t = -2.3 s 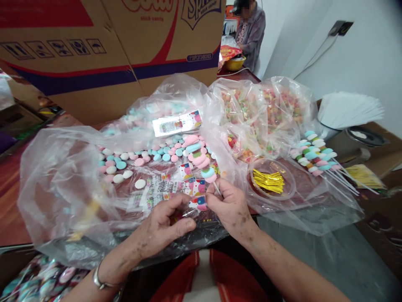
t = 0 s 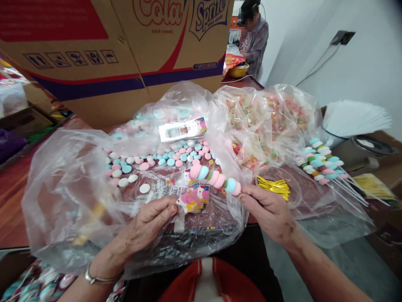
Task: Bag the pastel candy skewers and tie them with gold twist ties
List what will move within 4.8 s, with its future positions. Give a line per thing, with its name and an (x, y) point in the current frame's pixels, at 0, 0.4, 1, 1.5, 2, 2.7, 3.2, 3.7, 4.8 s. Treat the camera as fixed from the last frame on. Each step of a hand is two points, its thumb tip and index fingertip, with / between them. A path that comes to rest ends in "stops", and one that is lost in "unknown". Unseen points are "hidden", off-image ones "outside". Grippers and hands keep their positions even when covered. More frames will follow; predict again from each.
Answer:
pastel candy skewer: (215, 179) (210, 176) (218, 200) (219, 199) (217, 207) (200, 200) (191, 192) (187, 195) (191, 189)
clear printed candy bag: (188, 200) (189, 200) (184, 208) (186, 209) (189, 210) hidden hidden (176, 180) (186, 180)
right hand: (239, 197)/(233, 204) (232, 196)/(226, 204) (247, 203)/(239, 207) (247, 197)/(240, 202) (247, 207)/(239, 207) (223, 214)/(222, 227) (213, 212)/(211, 226) (206, 223)/(198, 222) (207, 211)/(201, 215)

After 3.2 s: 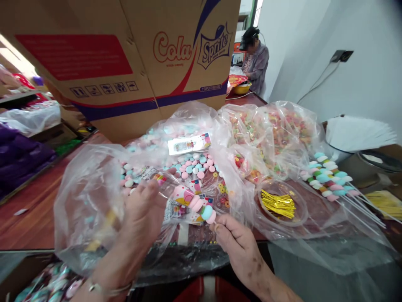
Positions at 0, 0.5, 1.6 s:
clear printed candy bag: hidden (182, 192) (191, 192)
right hand: (216, 225)/(214, 239) (209, 236)/(202, 235) (210, 224)/(205, 228)

